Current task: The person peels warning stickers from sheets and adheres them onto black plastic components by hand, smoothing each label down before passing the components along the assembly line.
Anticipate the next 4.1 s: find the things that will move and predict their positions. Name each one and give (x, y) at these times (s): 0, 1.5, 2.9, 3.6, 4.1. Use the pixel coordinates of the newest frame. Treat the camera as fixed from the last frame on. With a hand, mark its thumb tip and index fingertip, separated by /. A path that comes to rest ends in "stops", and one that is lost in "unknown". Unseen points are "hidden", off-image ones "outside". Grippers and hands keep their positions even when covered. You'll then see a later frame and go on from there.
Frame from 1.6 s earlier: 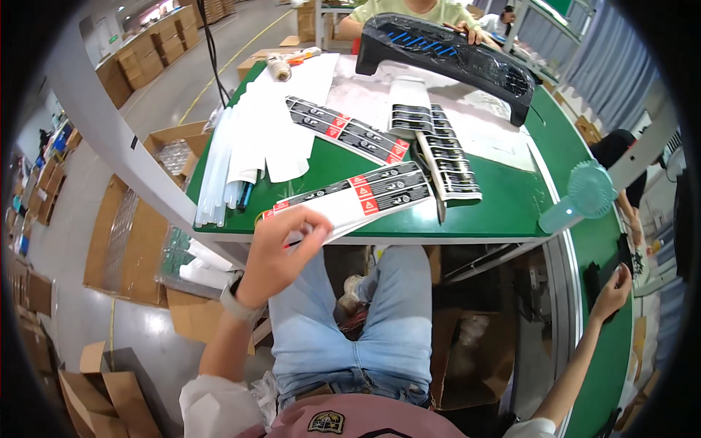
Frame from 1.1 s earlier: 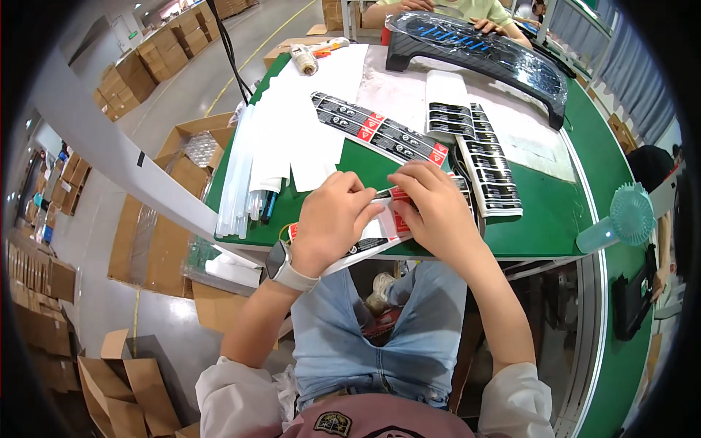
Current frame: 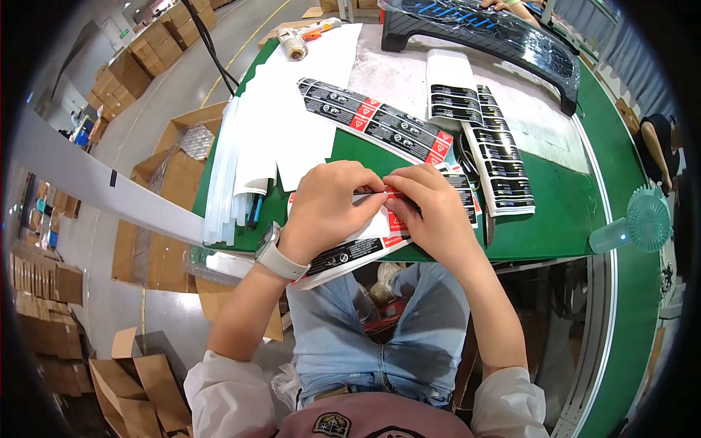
black plastic component: hidden hidden (604, 427) (411, 337) (382, 326)
red and black warning sticker: (378, 192) (397, 251) hidden (615, 304) (342, 363)
stack of warning sticker sheets: (375, 232) (375, 214) stops
white sticker backing sheet: (375, 222) (367, 206) stops
left hand: (379, 193)/(376, 187) (375, 267)/(379, 276) (520, 317)/(527, 295) (277, 316)/(299, 302) (314, 313)/(316, 298)
right hand: (394, 202)/(393, 182) (399, 249)/(398, 242) unknown

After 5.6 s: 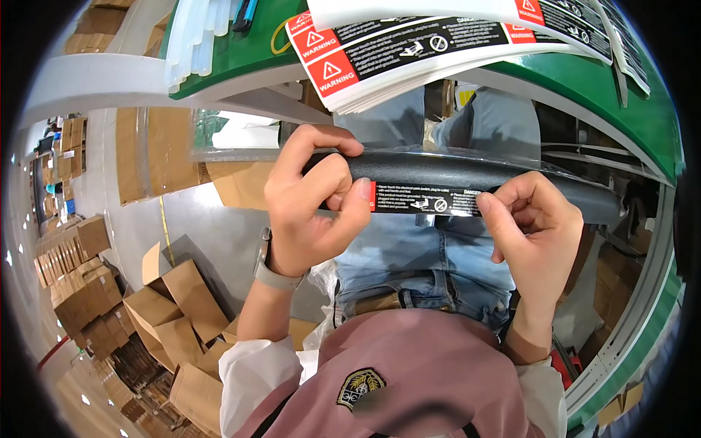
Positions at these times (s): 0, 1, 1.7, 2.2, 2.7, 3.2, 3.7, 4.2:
black plastic component: (449, 178) (468, 180) (509, 183) (576, 176) (655, 316) hidden hidden hidden
red and black warning sticker: (422, 201) (416, 198) (399, 178) hidden hidden hidden hidden hidden
red and black warning sticker: hidden hidden hidden hidden outside outside (583, 8) (587, 13)
stack of warning sticker sheets: (438, 44) (438, 44) (438, 44) (438, 44) (438, 44) (438, 44) (547, 27) (571, 28)
white sticker backing sheet: (449, 9) (449, 9) (449, 9) (449, 9) (449, 9) (449, 9) (565, 16) (570, 21)
left hand: (357, 186)/(329, 202) (355, 179)/(306, 187) (333, 161)/(297, 174) (226, 251)/(234, 233) (447, 132)/(423, 128) outside unknown
right hand: (484, 196)/(496, 210) (478, 193)/(495, 207) (569, 218)/(578, 186) (610, 361)/(614, 355) (637, 360)/(640, 359) unknown

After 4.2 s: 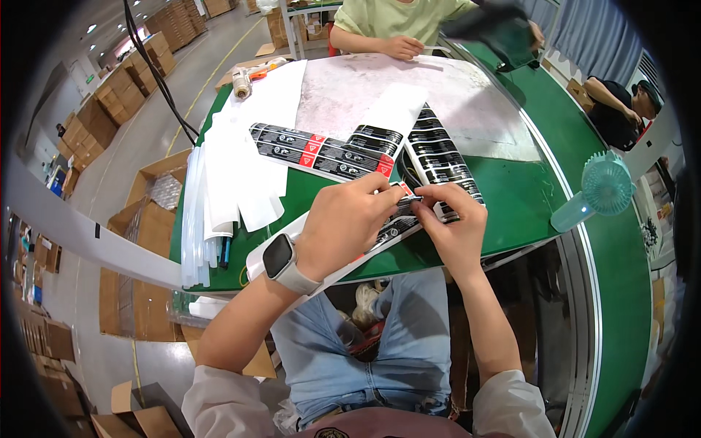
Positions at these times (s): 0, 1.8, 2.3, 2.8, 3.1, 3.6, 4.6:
black plastic component: hidden hidden hidden hidden (615, 405) (614, 396) (468, 398)
red and black warning sticker: (405, 195) hidden hidden hidden hidden (622, 403) (433, 419)
stack of warning sticker sheets: (383, 228) (334, 251) stops
white sticker backing sheet: (392, 214) (302, 233) stops
left hand: (392, 210)/(400, 193) (366, 171)/(367, 165) (380, 169)/(369, 159) (413, 226)/(419, 210) (415, 268)/(421, 261) (487, 355)/(494, 347) (362, 392)/(401, 379)
right hand: (418, 206)/(420, 192) (527, 297)/(531, 296) unknown

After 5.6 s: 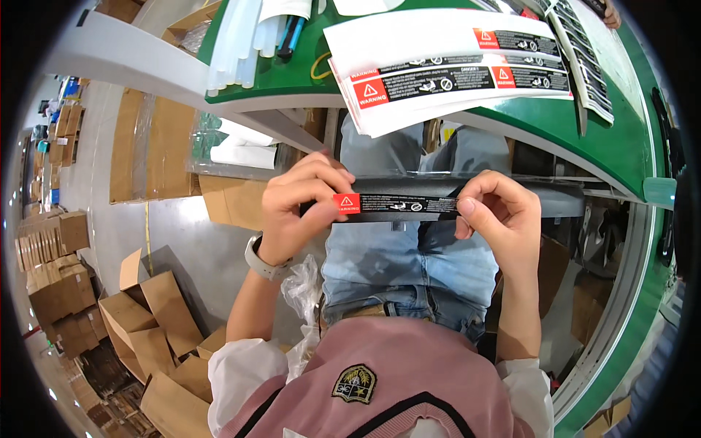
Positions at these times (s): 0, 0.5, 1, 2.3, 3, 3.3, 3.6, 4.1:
black plastic component: (438, 195) (434, 197) (413, 199) (448, 191) (626, 179) (635, 330) (633, 331) hidden
red and black warning sticker: (394, 204) (394, 215) (385, 218) (380, 208) hidden hidden hidden hidden
red and black warning sticker: (515, 42) (515, 42) (515, 42) (515, 42) (515, 42) (515, 42) (515, 42) (535, 38)
stack of warning sticker sheets: (455, 79) (455, 79) (455, 79) (455, 79) (455, 79) (455, 79) (470, 62) (476, 79)
white sticker backing sheet: (438, 38) (438, 38) (438, 38) (438, 38) (438, 38) (438, 38) (438, 38) (527, 31)
left hand: (340, 205)/(336, 208) (346, 211)/(328, 218) (344, 212)/(312, 217) (337, 200)/(301, 208) (260, 189)/(268, 184) (471, 178)/(474, 159) (474, 108)/(481, 90) (529, 35)/(545, 15)
right hand: (458, 201)/(461, 201) (441, 212)/(454, 215) (442, 214)/(453, 217) (454, 232)/(429, 203) (593, 344)/(602, 339) (606, 363)/(613, 358) (641, 352)/(645, 354) (571, 71)/(584, 41)

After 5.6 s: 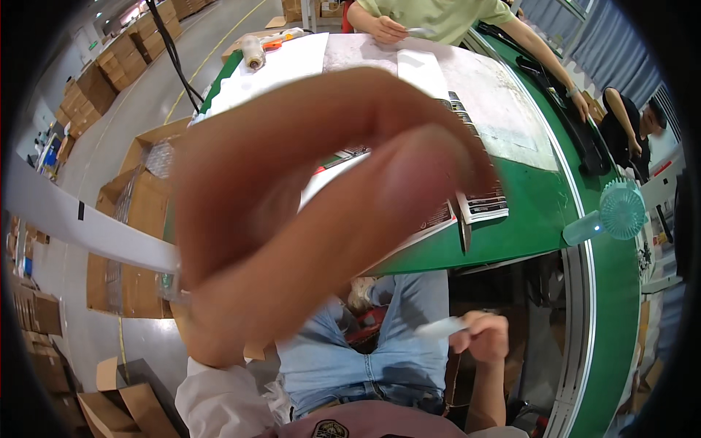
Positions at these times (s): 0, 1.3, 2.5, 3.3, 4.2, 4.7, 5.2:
red and black warning sticker: (440, 326) (341, 297) (336, 295) (339, 298) (340, 298) (347, 299) hidden
left hand: (419, 183)/(407, 160) outside (219, 364)/(196, 391) (254, 408)/(215, 396) outside (336, 436)/(274, 372) (348, 254)/(331, 219)
right hand: (487, 327)/(455, 324) (351, 313)/(344, 297) (345, 316)/(342, 297) (345, 317)/(341, 297) (347, 317)/(343, 298) (359, 301)/(356, 292) (377, 288)/(375, 286)

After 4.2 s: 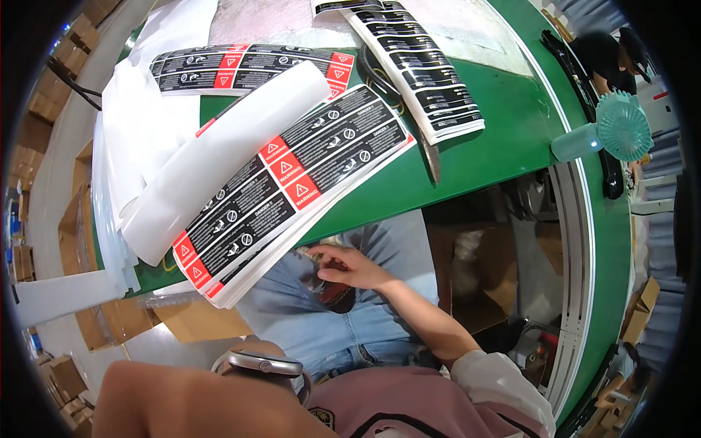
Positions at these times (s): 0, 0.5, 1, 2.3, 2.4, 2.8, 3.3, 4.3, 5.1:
red and black warning sticker: (307, 254) (316, 252) hidden hidden hidden hidden hidden (605, 279) (626, 319)
right hand: (319, 276)/(310, 254) (328, 253)/(322, 244) (345, 234)/(342, 232) (341, 239)/(338, 230) (341, 239)/(337, 230) (340, 240)/(336, 231) (339, 238)/(335, 230) (587, 283)/(595, 271) (587, 344)/(618, 334)

